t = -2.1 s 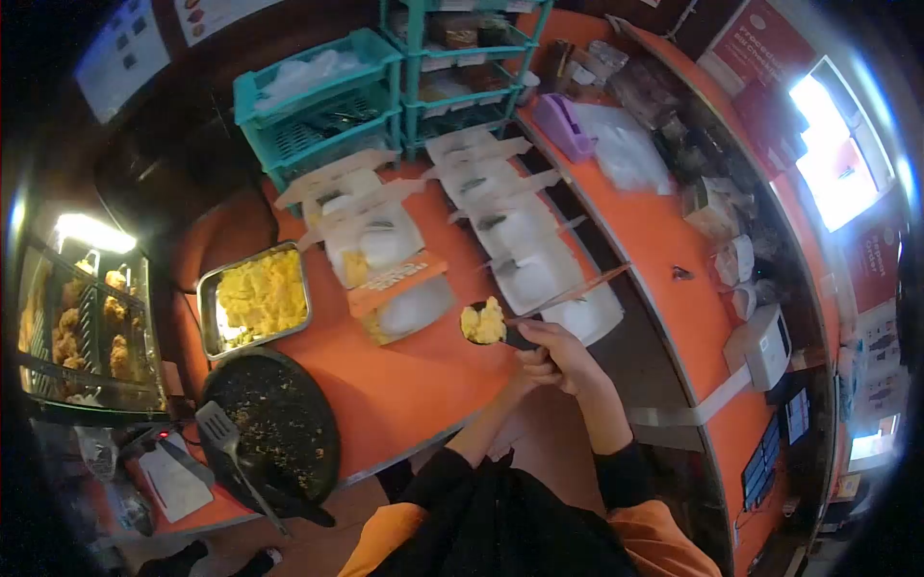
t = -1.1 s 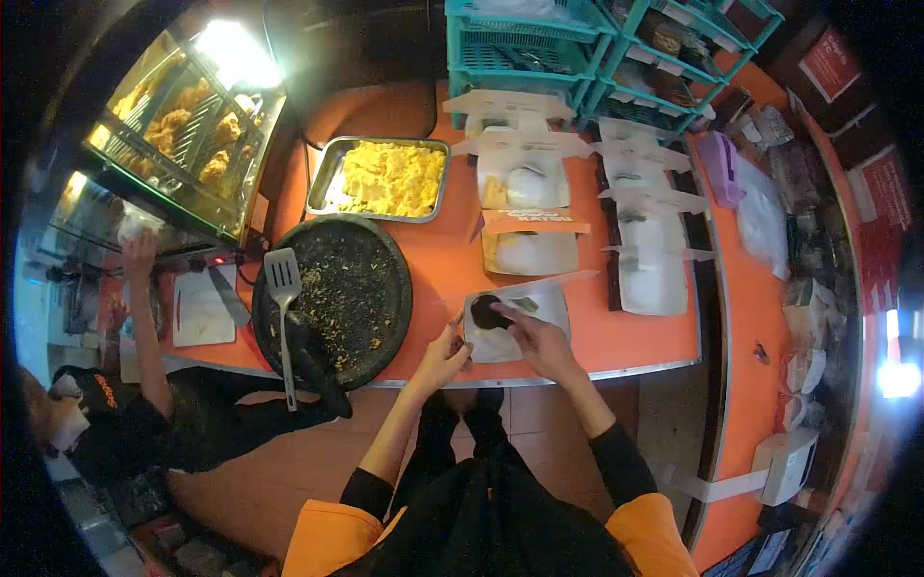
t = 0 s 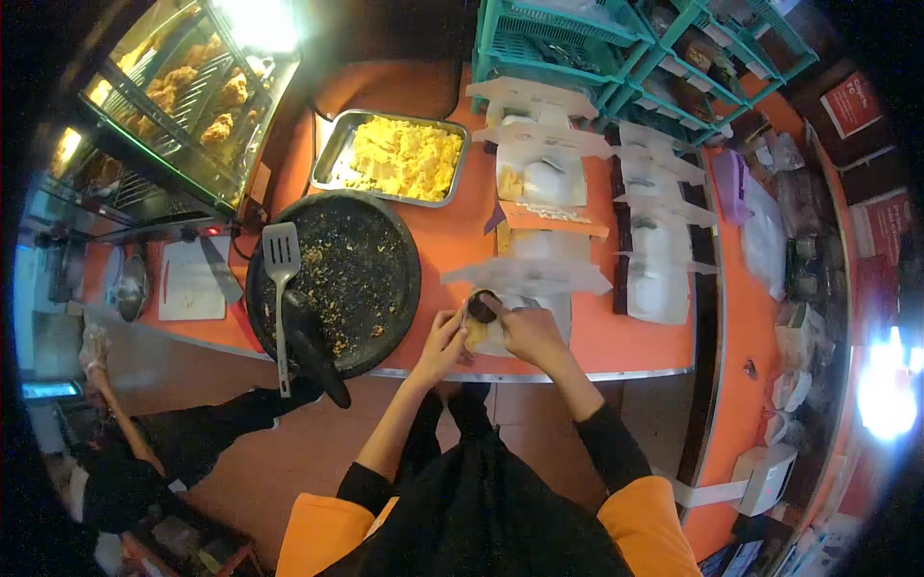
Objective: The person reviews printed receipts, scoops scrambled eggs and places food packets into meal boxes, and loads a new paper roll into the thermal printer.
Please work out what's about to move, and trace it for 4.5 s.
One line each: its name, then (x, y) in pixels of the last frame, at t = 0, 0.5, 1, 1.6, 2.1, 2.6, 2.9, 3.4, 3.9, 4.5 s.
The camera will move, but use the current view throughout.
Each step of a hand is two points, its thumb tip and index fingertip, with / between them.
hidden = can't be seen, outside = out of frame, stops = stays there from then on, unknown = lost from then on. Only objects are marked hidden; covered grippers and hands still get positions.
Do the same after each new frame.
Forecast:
black measuring scoop: (484, 306) (495, 321) (480, 340) (496, 329) (477, 338) (492, 324) (389, 280) (366, 148) (364, 167) (373, 156)
left hand: (466, 329)/(469, 307) (465, 332)/(465, 309) (462, 335)/(465, 320) (456, 339)/(463, 325) (462, 345)/(463, 331) (455, 348)/(457, 334) (429, 360)/(433, 350) (378, 305)/(392, 296) (313, 181)/(310, 177) (302, 180)/(299, 173)
right hand: (505, 324)/(488, 294) (517, 339)/(506, 312) (489, 356)/(492, 335) (521, 324)/(507, 329) (493, 351)/(496, 328) (517, 319)/(502, 323) (416, 303)/(406, 274) (375, 160)/(378, 142) (370, 184)/(373, 161) (382, 152)/(386, 155)

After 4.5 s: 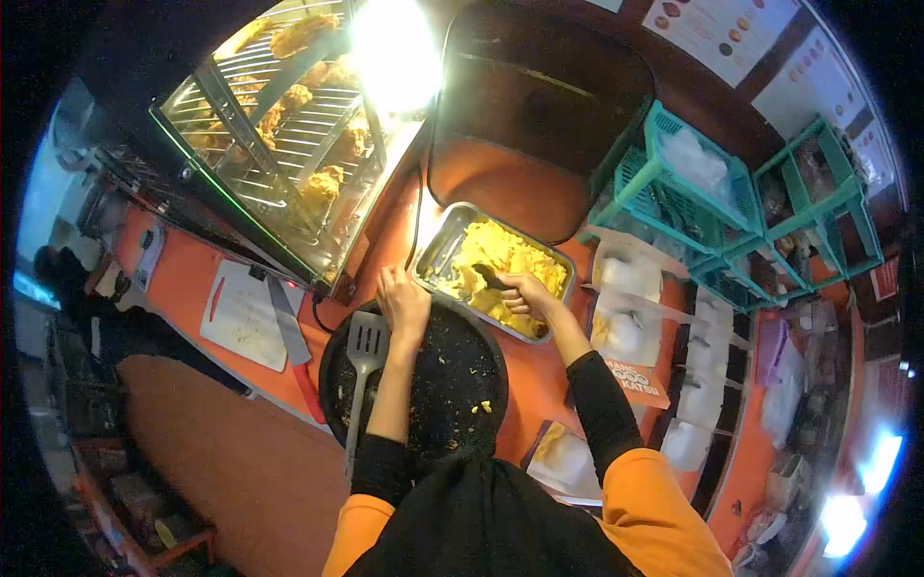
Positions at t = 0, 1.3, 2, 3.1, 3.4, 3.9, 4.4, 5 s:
black measuring scoop: (488, 276) (693, 438) (679, 450) (567, 322) (479, 290) (475, 298) (483, 286) (712, 422)
orange-lidded paper meal box: (686, 446) (686, 446) (687, 447) (678, 465) stops
left hand: (412, 281)/(409, 270) (650, 476)/(650, 454) (646, 463)/(646, 439) (602, 492)/(598, 492) (502, 360)/(515, 357) (488, 328)/(508, 313) (481, 328)/(503, 324) (724, 489)/(729, 483)
right hand: (498, 275)/(502, 281) (697, 453)/(698, 440) (682, 463)/(679, 444) (580, 336)/(575, 315) (490, 304)/(479, 282) (496, 325)/(500, 301) (503, 284)/(505, 292) (725, 409)/(719, 418)

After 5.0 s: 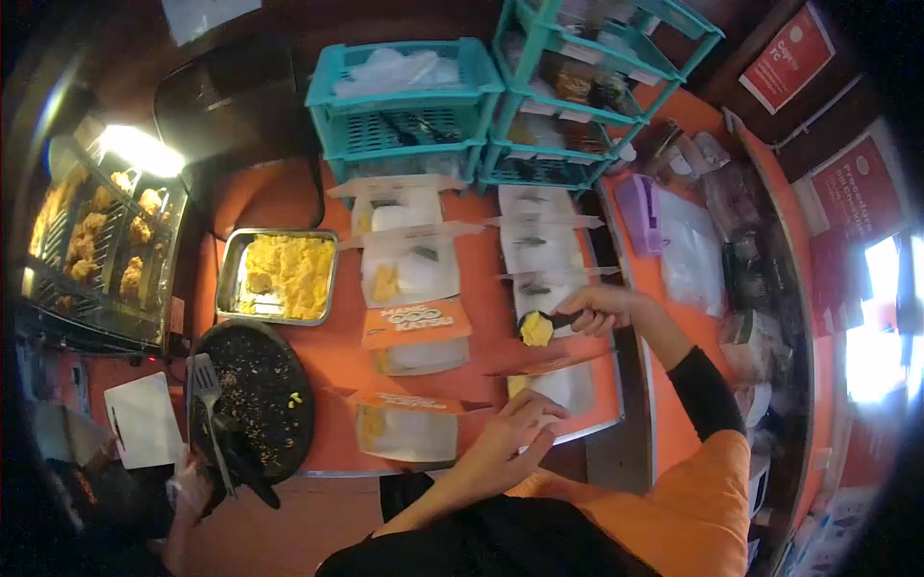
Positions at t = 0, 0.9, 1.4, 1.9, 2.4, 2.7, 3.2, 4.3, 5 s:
black measuring scoop: (539, 327) (532, 310) (526, 304) (296, 287) (243, 285) (234, 294) (234, 302) (253, 292) (550, 238)
orange-lidded paper meal box: (553, 300) (550, 307) (543, 316) stops
left hand: (538, 422)/(549, 409) (515, 333)/(504, 313) (508, 333)/(505, 318) (444, 387)/(449, 384) (236, 363)/(246, 358) (223, 357)/(233, 352) (223, 341)/(225, 337) (231, 349)/(226, 336) (540, 278)/(536, 265)
right hand: (550, 305)/(548, 320) (558, 311)/(533, 300) (554, 305)/(528, 292) (315, 287)/(306, 267) (256, 297)/(246, 271) (240, 297)/(240, 280) (243, 301)/(233, 294) (266, 277)/(273, 282) (572, 225)/(559, 233)

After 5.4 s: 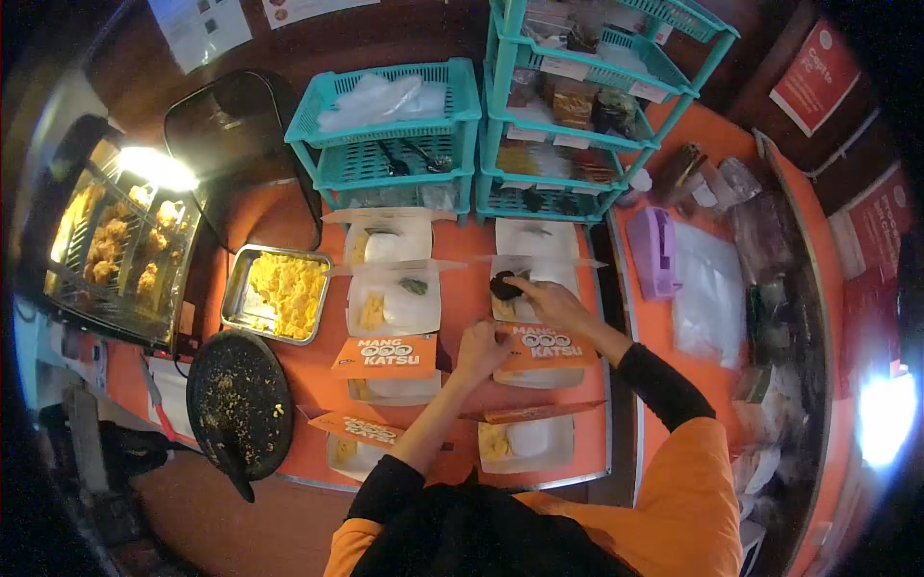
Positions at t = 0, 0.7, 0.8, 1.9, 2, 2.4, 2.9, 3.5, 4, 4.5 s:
black measuring scoop: (505, 286) (503, 290) (492, 266) (267, 292) (264, 297) (260, 321) (263, 310) (400, 215) (528, 238) (513, 231)
left hand: (510, 337)/(498, 332) (511, 334)/(501, 325) (504, 326)/(487, 316) (260, 429)/(270, 436) (252, 421)/(263, 430) (222, 369)/(229, 378) (231, 358)/(240, 363) (354, 322)/(360, 292) (521, 306)/(517, 297) (520, 307)/(516, 289)
right hand: (526, 296)/(511, 276) (525, 301)/(508, 284) (501, 277)/(486, 257) (255, 315)/(254, 286) (254, 318)/(254, 290) (247, 325)/(250, 310) (254, 295)/(260, 300) (414, 195)/(430, 204) (542, 228)/(536, 227) (531, 240)/(522, 225)

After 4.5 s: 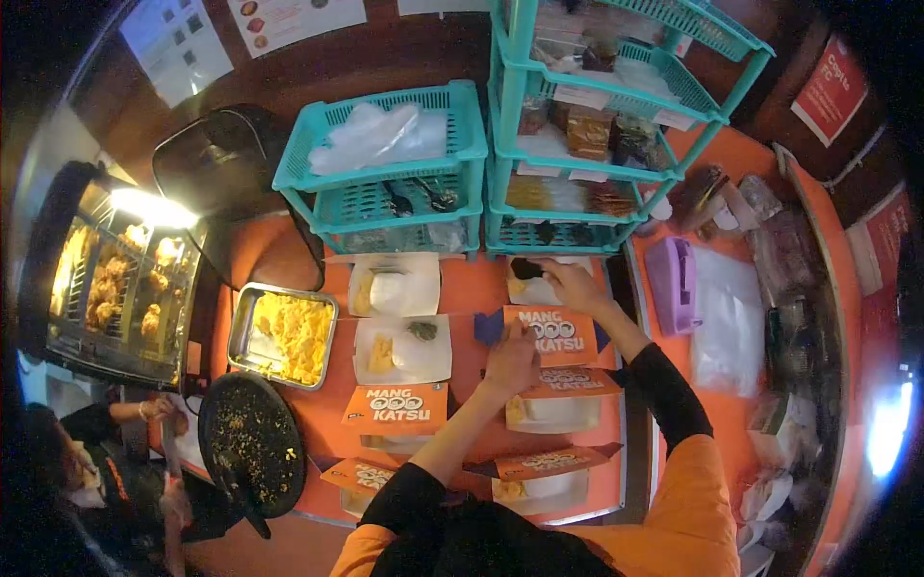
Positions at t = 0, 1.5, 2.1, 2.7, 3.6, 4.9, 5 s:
black measuring scoop: (525, 268) (266, 352) stops
clear bag of food packets: hidden hidden (588, 48) (546, 527) (402, 565) outside outside
left hand: (534, 355)/(530, 336) outside/(505, 574) (626, 508)/(621, 491) (546, 561)/(514, 507) (390, 560)/(395, 535) outside outside
right hand: (545, 281)/(535, 264) (382, 323)/(402, 319) (577, 33)/(592, 17) (586, 491)/(580, 469) (405, 559)/(393, 543) outside outside

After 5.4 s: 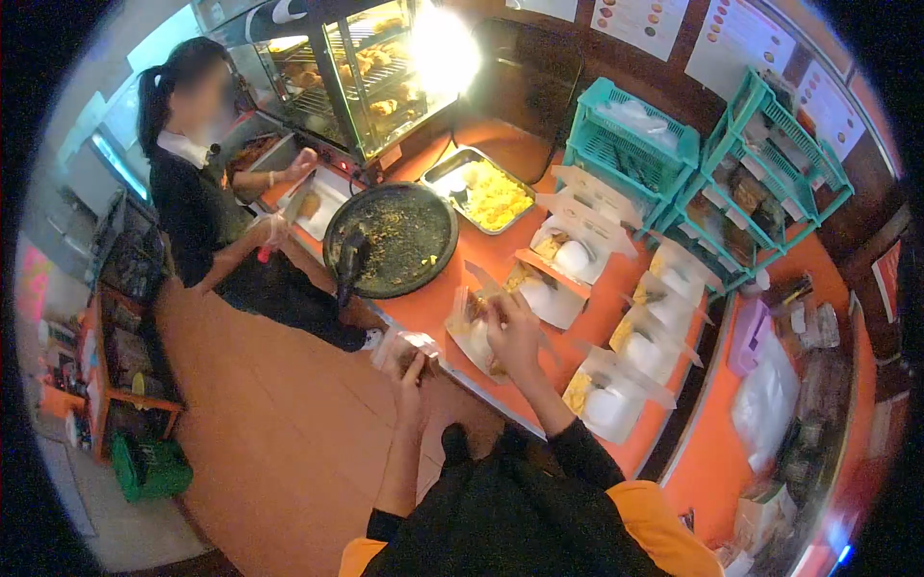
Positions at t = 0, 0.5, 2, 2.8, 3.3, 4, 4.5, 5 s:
orange-lidded paper meal box: (603, 400) (603, 400) (603, 400) (603, 400) (603, 400) (603, 400) (617, 402) (642, 408)
clear bag of food packets: (406, 355) (457, 337) (646, 354) (772, 157) hidden hidden hidden hidden
small dark food packet: hidden hidden hidden hidden (765, 147) (649, 343) stops
left hand: (419, 356)/(414, 342) (472, 341)/(477, 335) (643, 347)/(650, 354) (645, 392)/(648, 383) (646, 379)/(652, 372) (619, 399)/(624, 396) (611, 382)/(622, 363) (669, 480)/(677, 477)
right hand: (488, 310)/(491, 302) (529, 325)/(527, 312) (659, 365)/(656, 352) (771, 161)/(778, 162) (777, 147)/(779, 145) (678, 336)/(682, 331) (686, 413)/(686, 412) (752, 450)/(761, 444)

